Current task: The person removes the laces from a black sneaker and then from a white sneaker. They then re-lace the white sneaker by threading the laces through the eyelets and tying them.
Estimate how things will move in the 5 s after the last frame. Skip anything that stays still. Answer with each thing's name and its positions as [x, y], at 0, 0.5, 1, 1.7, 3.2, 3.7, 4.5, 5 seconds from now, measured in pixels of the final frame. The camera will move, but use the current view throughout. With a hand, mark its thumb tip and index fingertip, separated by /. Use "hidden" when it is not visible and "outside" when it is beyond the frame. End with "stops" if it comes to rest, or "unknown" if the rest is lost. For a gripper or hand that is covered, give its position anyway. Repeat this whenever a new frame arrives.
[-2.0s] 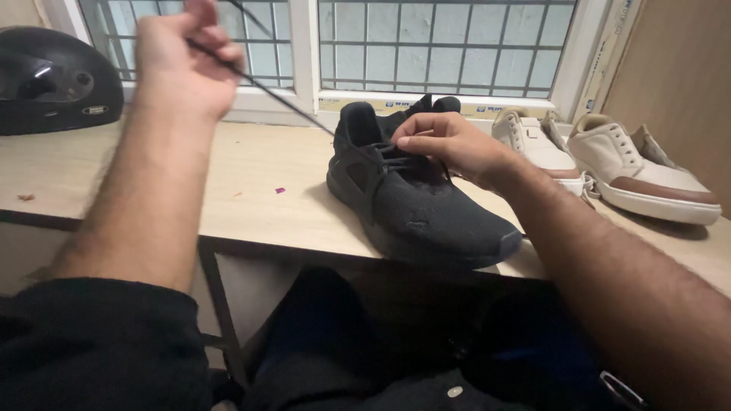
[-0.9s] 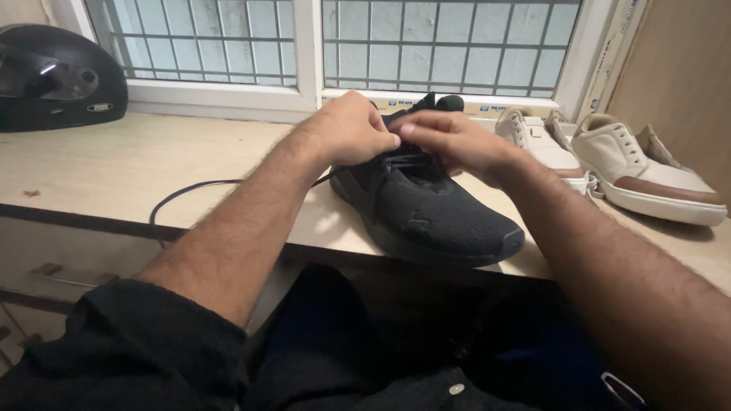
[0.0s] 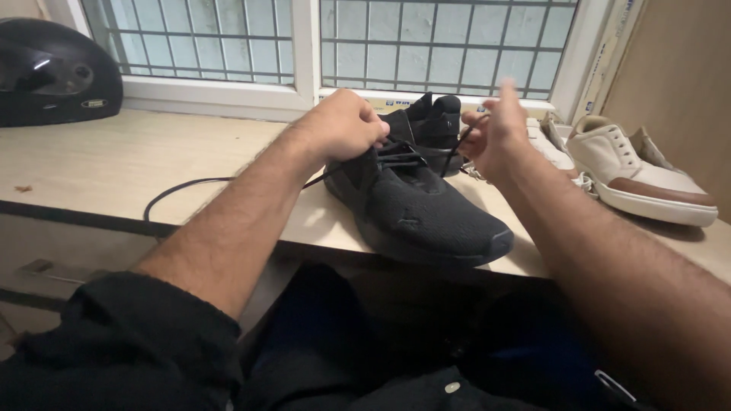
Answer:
black sneaker: [409, 192] [408, 190] [409, 190] [378, 192] stops
black shoelace: [395, 156] [393, 154] [398, 155] [383, 158] [370, 148] [373, 156] [369, 153] [362, 150]
left hand: [388, 128]/[380, 141] [375, 106]/[378, 124] [377, 105]/[375, 123] [384, 105]/[373, 109] [317, 76]/[320, 81] [379, 135]/[362, 131] [371, 114]/[363, 102] [317, 97]/[309, 102]
right hand: [507, 81]/[480, 100] [396, 135]/[391, 139] [434, 128]/[444, 146] [393, 132]/[395, 147] [453, 95]/[462, 83] [390, 135]/[383, 129] [394, 135]/[384, 136] [392, 136]/[383, 140]

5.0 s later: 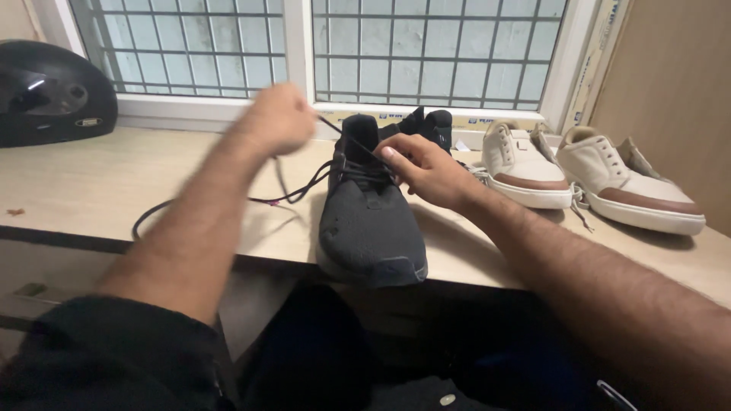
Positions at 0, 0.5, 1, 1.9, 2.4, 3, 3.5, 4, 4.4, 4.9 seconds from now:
black sneaker: [369, 205] [371, 206] [360, 201] [324, 206] [338, 217] [344, 216] [395, 204] [400, 210] stops
black shoelace: [356, 167] [359, 168] [350, 164] [336, 171] [339, 173] [339, 172] [358, 169] [342, 169] [353, 163] [351, 165]
left hand: [310, 116]/[303, 121] [342, 141]/[338, 127] [321, 112]/[313, 123] [300, 153]/[309, 144] [322, 155]/[329, 141] [328, 150]/[329, 155] [339, 152]/[341, 161] [345, 152]/[340, 165] [343, 154]/[351, 164] [349, 149]/[354, 161]
right hand: [384, 153]/[377, 157] [385, 153]/[375, 157] [385, 147]/[367, 150] [379, 157]/[380, 162] [346, 154]/[364, 148] [350, 149]/[348, 159] [391, 108]/[390, 127] [352, 155]/[366, 158] [392, 112]/[390, 127] [371, 157]/[373, 160]

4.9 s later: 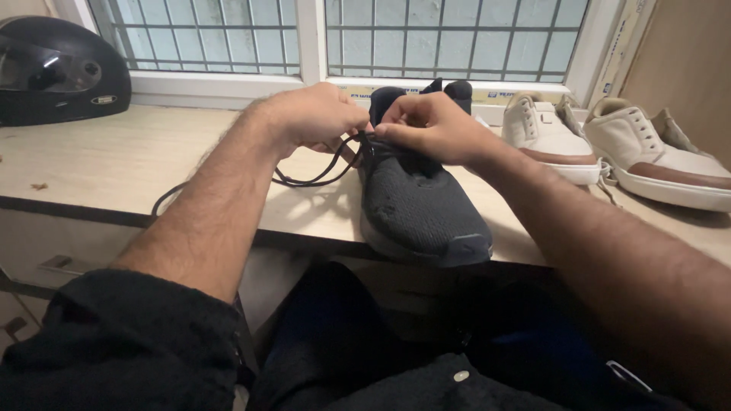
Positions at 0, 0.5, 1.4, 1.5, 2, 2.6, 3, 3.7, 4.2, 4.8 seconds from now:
black sneaker: [416, 185] [414, 185] [415, 185] [414, 185] [415, 187] [415, 188] [416, 188] [424, 163] [442, 181] [442, 185]
black shoelace: [363, 139] [379, 127] [404, 149] [409, 148] [408, 151] [402, 152] [399, 151] [402, 124] [411, 144] [402, 143]
left hand: [361, 121]/[366, 135] [360, 126]/[369, 140] [360, 125]/[368, 138] [358, 128]/[367, 138] [394, 138]/[396, 127] [376, 127]/[373, 126] [380, 123]/[377, 140] [365, 124]/[369, 142] [398, 126]/[393, 139] [394, 128]/[392, 126]
right hand: [384, 130]/[386, 134] [471, 58]/[461, 70] [440, 73]/[437, 84] [494, 55]/[487, 62] [431, 101]/[426, 115] [395, 129]/[398, 142] [390, 128]/[392, 145] [451, 70]/[439, 88] [408, 122]/[412, 134] [403, 133]/[405, 137]

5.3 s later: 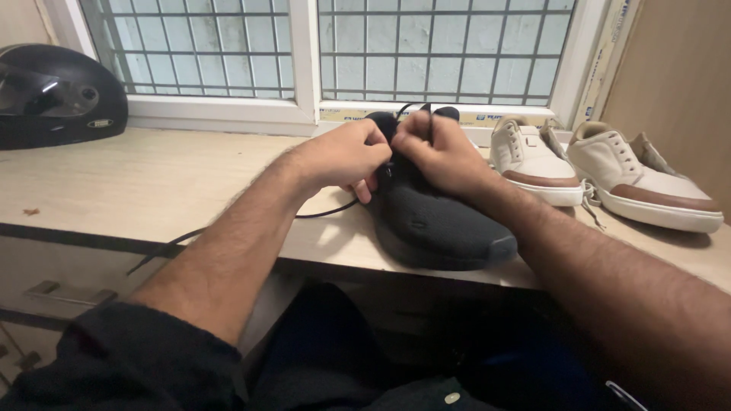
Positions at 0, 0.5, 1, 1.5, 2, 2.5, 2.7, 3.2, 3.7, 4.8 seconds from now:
black sneaker: [427, 205] [424, 204] [417, 201] [416, 202] [415, 200] [351, 189] [348, 192] [353, 199] stops
black shoelace: [393, 163] [413, 152] [402, 165] [435, 169] [446, 178] [439, 196] [431, 199] [397, 172] [407, 189] [405, 192]
left hand: [385, 151]/[384, 156] [383, 152]/[384, 162] [374, 145]/[375, 150] [372, 150]/[377, 160] [371, 151]/[376, 156] [334, 142]/[334, 140] [366, 163]/[366, 151] [320, 101]/[313, 103] [392, 152]/[380, 148] [368, 149]/[375, 141]
right hand: [398, 141]/[401, 147] [456, 110]/[474, 74] [400, 136]/[395, 154] [431, 120]/[436, 105] [463, 89]/[456, 100] [435, 126]/[432, 120] [416, 161]/[388, 136] [380, 142]/[375, 138] [388, 138]/[392, 143] [392, 131]/[393, 138]

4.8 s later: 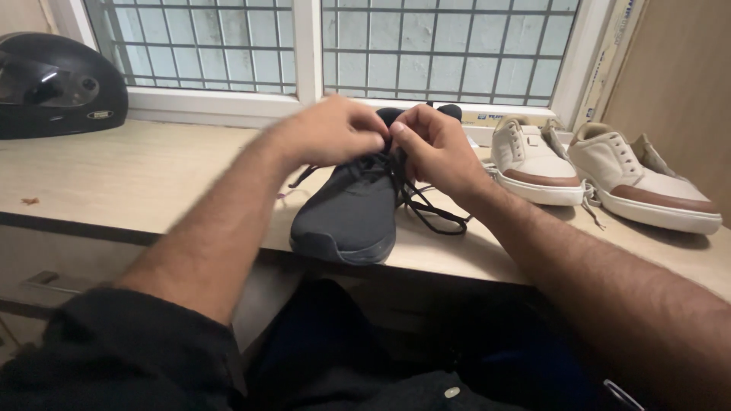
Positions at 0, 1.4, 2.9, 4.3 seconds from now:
black sneaker: [352, 196] [379, 199] [380, 199] [395, 195]
black shoelace: [407, 188] [386, 163] [391, 168] [390, 138]
left hand: [371, 145]/[377, 137] [340, 123]/[334, 127] [146, 97]/[148, 109] [359, 145]/[363, 162]
right hand: [396, 127]/[396, 134] [428, 109]/[428, 133] [417, 114]/[420, 142] [411, 107]/[389, 116]

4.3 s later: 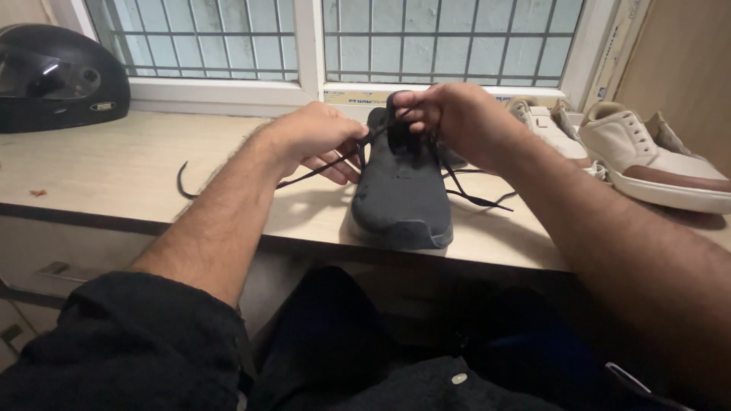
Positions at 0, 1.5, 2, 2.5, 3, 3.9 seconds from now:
black shoelace: [394, 121] [372, 145] [418, 104] [450, 182] [456, 187] [460, 185]
right hand: [415, 89]/[393, 99] [386, 149]/[390, 146] [486, 64]/[480, 68] [393, 142]/[403, 150] [391, 153]/[401, 162] [388, 159]/[381, 147]

